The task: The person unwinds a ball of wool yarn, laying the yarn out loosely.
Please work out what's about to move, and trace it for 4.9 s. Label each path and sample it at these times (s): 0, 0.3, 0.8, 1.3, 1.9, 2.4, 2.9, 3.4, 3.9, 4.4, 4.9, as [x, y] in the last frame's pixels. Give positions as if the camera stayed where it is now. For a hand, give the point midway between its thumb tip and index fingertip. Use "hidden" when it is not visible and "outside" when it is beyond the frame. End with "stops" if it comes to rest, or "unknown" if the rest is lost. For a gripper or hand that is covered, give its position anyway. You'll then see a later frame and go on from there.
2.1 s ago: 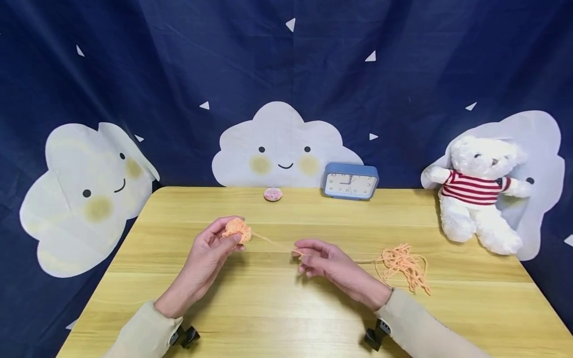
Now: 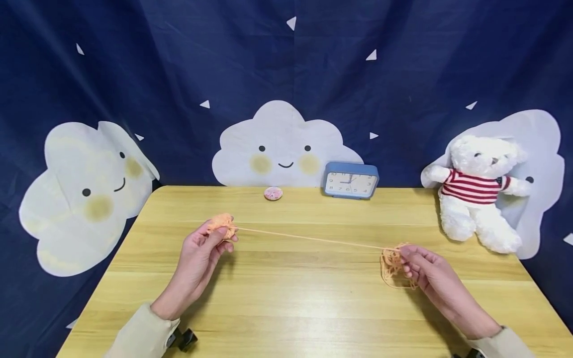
left hand: [227, 224] [225, 226] [215, 228] [214, 219] [218, 219] [223, 216] [226, 217] [230, 217] [229, 217] [225, 216] [220, 218]
right hand: [401, 253] [415, 252] [429, 252] [437, 249] [432, 255] [427, 244] [372, 241] [323, 247] [302, 251] [309, 252] [339, 247]

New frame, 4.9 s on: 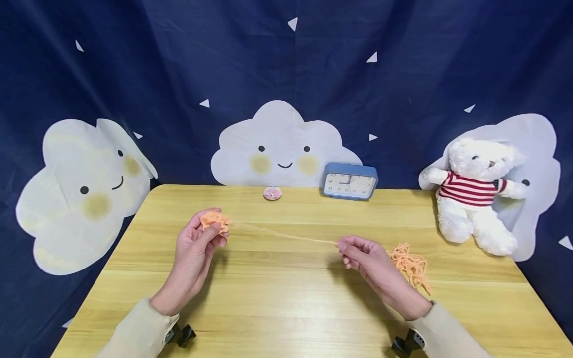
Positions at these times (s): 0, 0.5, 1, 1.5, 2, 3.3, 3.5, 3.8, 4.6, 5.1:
left hand: [219, 217] [215, 218] [214, 218] [208, 218] [205, 215] [220, 224] [221, 225] [225, 223] [221, 222] [228, 222]
right hand: [337, 247] [370, 243] [399, 245] [421, 250] [434, 253] [432, 249] [429, 247] [414, 242] [330, 241] [285, 241]

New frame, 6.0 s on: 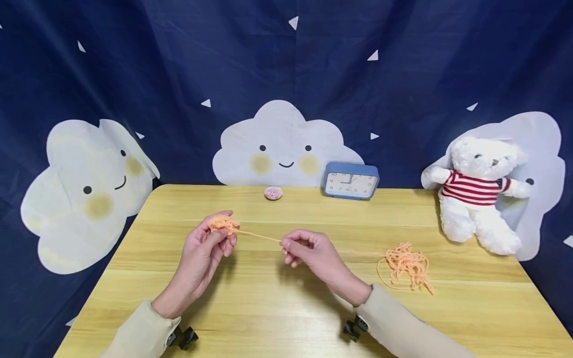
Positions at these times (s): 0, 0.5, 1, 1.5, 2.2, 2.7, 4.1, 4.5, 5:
ball of orange wool yarn: [224, 225] [219, 226] [213, 239] [216, 245] [217, 236] [215, 231] [227, 222] [232, 225] [235, 227]
left hand: [228, 222] [223, 221] [213, 212] [231, 226] [227, 229] [224, 226] [221, 225] [225, 230] [229, 233]
right hand: [280, 246] [317, 239] [339, 239] [363, 231] [406, 227] [429, 240] [422, 266] [428, 252] [386, 242]

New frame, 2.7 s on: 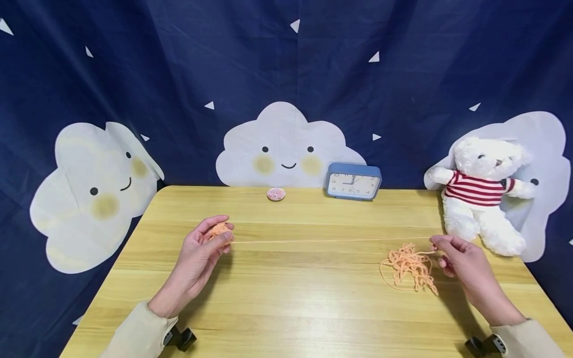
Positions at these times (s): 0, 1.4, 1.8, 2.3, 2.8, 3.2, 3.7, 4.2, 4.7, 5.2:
ball of orange wool yarn: [218, 232] [230, 222] [234, 226] [238, 227] [240, 229] [242, 229] [242, 229] [230, 229] [220, 226] [216, 225]
left hand: [227, 226] [224, 226] [227, 230] [232, 233] [237, 233] [240, 235] [239, 231] [226, 228] [219, 225] [214, 224]
right hand: [432, 241] [425, 267] [431, 252] [389, 242] [313, 251] [288, 259] [309, 256] [338, 250] [363, 250] [401, 250]

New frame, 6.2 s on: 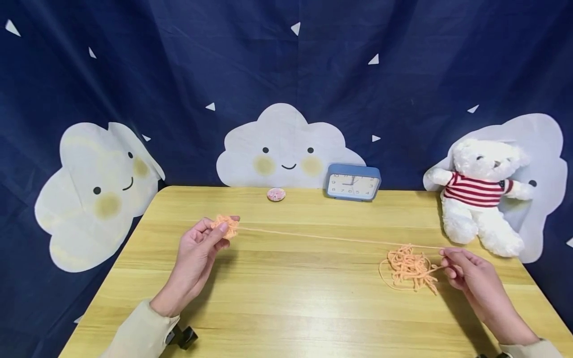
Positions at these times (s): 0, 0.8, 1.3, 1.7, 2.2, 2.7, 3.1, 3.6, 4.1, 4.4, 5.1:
ball of orange wool yarn: [226, 227] [224, 224] [227, 224] [227, 222] [230, 223] [229, 224] [226, 227] [219, 225] [217, 230] [216, 230] [210, 225]
left hand: [220, 227] [226, 222] [230, 222] [229, 221] [232, 223] [231, 224] [225, 223] [215, 222] [213, 218] stops
right hand: [443, 253] [433, 260] [431, 248] [392, 243] [332, 252] [329, 259] [358, 250] [385, 252] [421, 249] [436, 251] [441, 255]

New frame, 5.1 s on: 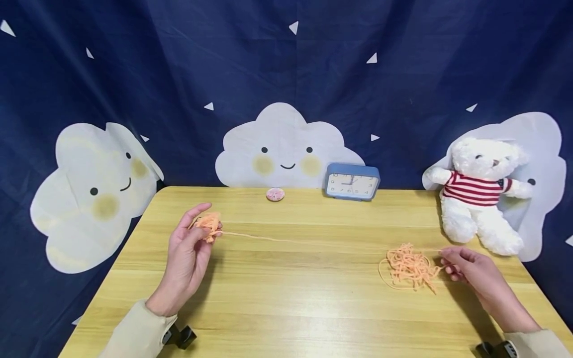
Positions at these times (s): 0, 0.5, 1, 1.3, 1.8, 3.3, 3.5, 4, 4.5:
ball of orange wool yarn: [209, 226] [214, 229] [220, 229] [224, 228] [226, 228] [214, 226] stops
left hand: [209, 217] [214, 223] [218, 222] [221, 222] [222, 222] [214, 218] stops
right hand: [441, 254] [427, 259] [399, 244] [350, 251] [304, 256] [408, 246] [422, 247] [447, 249] [439, 255]

